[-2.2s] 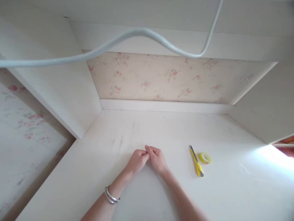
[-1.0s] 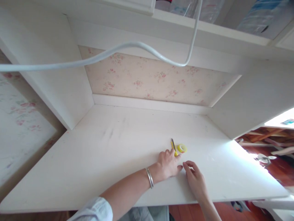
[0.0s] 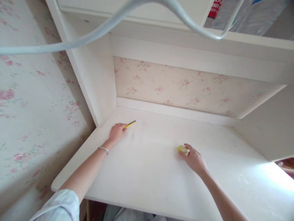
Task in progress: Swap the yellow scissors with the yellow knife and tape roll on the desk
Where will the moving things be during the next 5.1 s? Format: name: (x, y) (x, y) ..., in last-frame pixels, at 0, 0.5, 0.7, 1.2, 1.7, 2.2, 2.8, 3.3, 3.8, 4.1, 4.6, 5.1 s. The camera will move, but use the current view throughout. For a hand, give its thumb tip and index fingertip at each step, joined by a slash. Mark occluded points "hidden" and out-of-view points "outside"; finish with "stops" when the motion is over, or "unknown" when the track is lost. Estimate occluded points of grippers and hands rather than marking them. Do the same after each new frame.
pale yellow tape roll: (183, 149) (131, 131) (129, 127) (129, 120) (129, 117) stops
yellow tape roll: (182, 152) (131, 133) (130, 129) (129, 129) (129, 129) (130, 129) (131, 128) (130, 128) (128, 128) (127, 128) stops
right hand: (181, 151)/(183, 145) (130, 134)/(133, 127) (128, 131)/(131, 124) (128, 124)/(132, 118) (128, 120)/(133, 115) (157, 143)/(156, 142) (159, 149)/(157, 147) (159, 150)/(157, 147) (159, 150)/(157, 148) (159, 150)/(157, 147) stops

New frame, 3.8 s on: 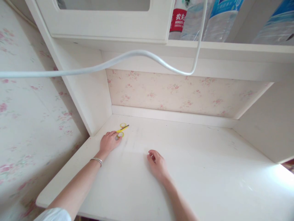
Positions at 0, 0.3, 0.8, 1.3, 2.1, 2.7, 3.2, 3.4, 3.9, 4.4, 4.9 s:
yellow utility knife: (121, 130) (120, 130) (119, 129) (118, 129) (121, 127) (121, 127) (121, 127) (121, 127) (121, 127) (122, 128) (139, 143)
pale yellow tape roll: (123, 125) (123, 125) (123, 125) (123, 125) (123, 125) (123, 125) (123, 125) (123, 125) (123, 125) (123, 124) (136, 142)
yellow tape roll: (120, 134) (119, 134) (118, 134) (117, 134) (118, 133) (118, 133) (118, 133) (118, 133) (118, 133) (119, 134) (142, 151)
left hand: (121, 137)/(119, 135) (120, 136)/(118, 134) (119, 136)/(117, 134) (118, 136)/(116, 134) (160, 154)/(163, 157) (157, 154)/(159, 160) (156, 154)/(159, 160) (155, 154)/(158, 157) (118, 131)/(123, 125) (119, 133)/(122, 127) (140, 148)/(138, 145)
right hand: (150, 156)/(148, 154) (150, 156)/(148, 153) (150, 156)/(149, 153) (150, 156)/(149, 151) (151, 161)/(146, 159) (151, 163)/(146, 159) (151, 163)/(146, 159) (151, 162)/(147, 160) (149, 156)/(147, 161) (151, 154)/(149, 159) (152, 155)/(150, 158)

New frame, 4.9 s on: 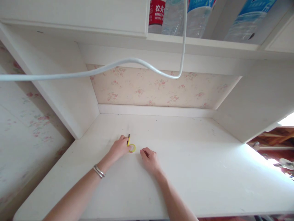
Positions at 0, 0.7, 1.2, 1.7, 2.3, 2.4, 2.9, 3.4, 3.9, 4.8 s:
yellow utility knife: (129, 141) (143, 153) stops
pale yellow tape roll: (125, 141) (138, 147) (138, 147) (136, 151) (140, 146) (145, 147) (149, 150) (150, 149) (148, 150) (149, 151)
yellow tape roll: (131, 149) (149, 152) (148, 150) (148, 151) (148, 151) (149, 151) (149, 153) stops
left hand: (131, 146)/(128, 143) (136, 151)/(140, 147) (142, 155)/(141, 150) (139, 155)/(137, 154) (140, 151)/(141, 149) (144, 151)/(145, 149) (143, 154)/(146, 148) (142, 154)/(144, 149) stops
right hand: (142, 151)/(141, 154) (152, 157)/(149, 153) (152, 157)/(150, 150) (151, 157)/(149, 152) (152, 157)/(152, 149) (153, 157)/(152, 148) (152, 157)/(149, 149) (153, 154)/(150, 150) (151, 156)/(148, 151) (148, 157)/(149, 144)

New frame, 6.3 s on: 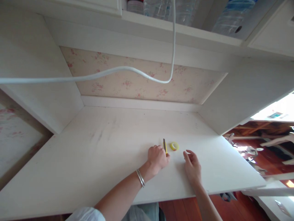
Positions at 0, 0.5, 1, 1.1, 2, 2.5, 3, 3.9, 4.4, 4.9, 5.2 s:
left hand: (168, 154)/(163, 154) (173, 154)/(165, 154) (82, 164)/(76, 162) (76, 166)/(70, 159) (78, 165)/(73, 155) (78, 164)/(74, 156) (78, 165)/(74, 156) (76, 171)/(72, 160) stops
right hand: (186, 153)/(186, 151) (187, 153)/(185, 154) (183, 154)/(185, 164) (184, 154)/(185, 164) (182, 153)/(183, 163) (182, 153)/(182, 161) (188, 155)/(185, 156) (180, 165)/(185, 161) (180, 167)/(182, 165) (179, 167)/(181, 162) (179, 169)/(182, 162)

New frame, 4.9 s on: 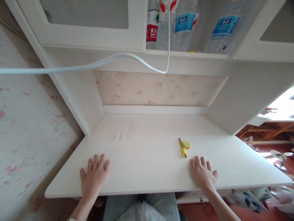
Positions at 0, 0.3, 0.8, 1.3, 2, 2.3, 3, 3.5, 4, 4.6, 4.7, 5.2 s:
yellow utility knife: (182, 148) (182, 148) (182, 148) (182, 148) (182, 148) (182, 148) (163, 143) (125, 129) (120, 129) (120, 129) (119, 130) (121, 127)
pale yellow tape roll: (187, 144) (187, 144) (187, 144) (187, 144) (187, 144) (187, 144) (168, 146) (135, 132) (122, 130) (122, 121) stops
yellow tape roll: (187, 146) (187, 146) (187, 146) (187, 146) (187, 146) (187, 146) (168, 148) (135, 135) (123, 132) stops
left hand: (107, 163)/(102, 155) (107, 163)/(102, 154) (105, 165)/(103, 155) (105, 164)/(103, 154) (107, 161)/(105, 154) (142, 158)/(144, 153) (159, 147)/(162, 144) (122, 132)/(123, 128) (116, 131)/(117, 128) stops
right hand: (194, 161)/(195, 158) (194, 163)/(196, 158) (194, 165)/(194, 158) (193, 165)/(195, 158) (195, 158)/(198, 153) (192, 148)/(190, 138) (167, 148)/(166, 142) (135, 135)/(136, 129) (122, 132)/(123, 128) (121, 124)/(124, 120) (121, 123)/(124, 120) (140, 133)/(141, 131)

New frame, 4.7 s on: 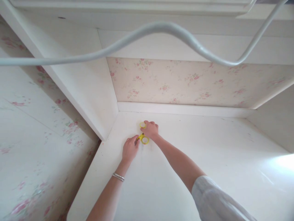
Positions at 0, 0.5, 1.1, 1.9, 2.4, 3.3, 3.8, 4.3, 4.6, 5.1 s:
yellow utility knife: (141, 137) (144, 135) (145, 133) (144, 128) (146, 131) (146, 131) (146, 131) (146, 131) (146, 131) (145, 128)
left hand: (138, 140)/(139, 136) (140, 139)/(140, 136) (146, 139)/(147, 129) (145, 133)/(144, 126) (172, 165)/(172, 158) (175, 170)/(175, 162) (175, 171)/(175, 162) (175, 171)/(175, 162) (161, 154)/(162, 151) (147, 134)/(146, 128)
right hand: (142, 129)/(145, 123) (169, 146)/(169, 141) (186, 164)/(183, 159) (186, 163)/(182, 160) (184, 164)/(180, 157) (185, 166)/(180, 159) (185, 167)/(180, 160) (185, 167)/(180, 160) (185, 166)/(180, 160) (185, 164)/(180, 160)

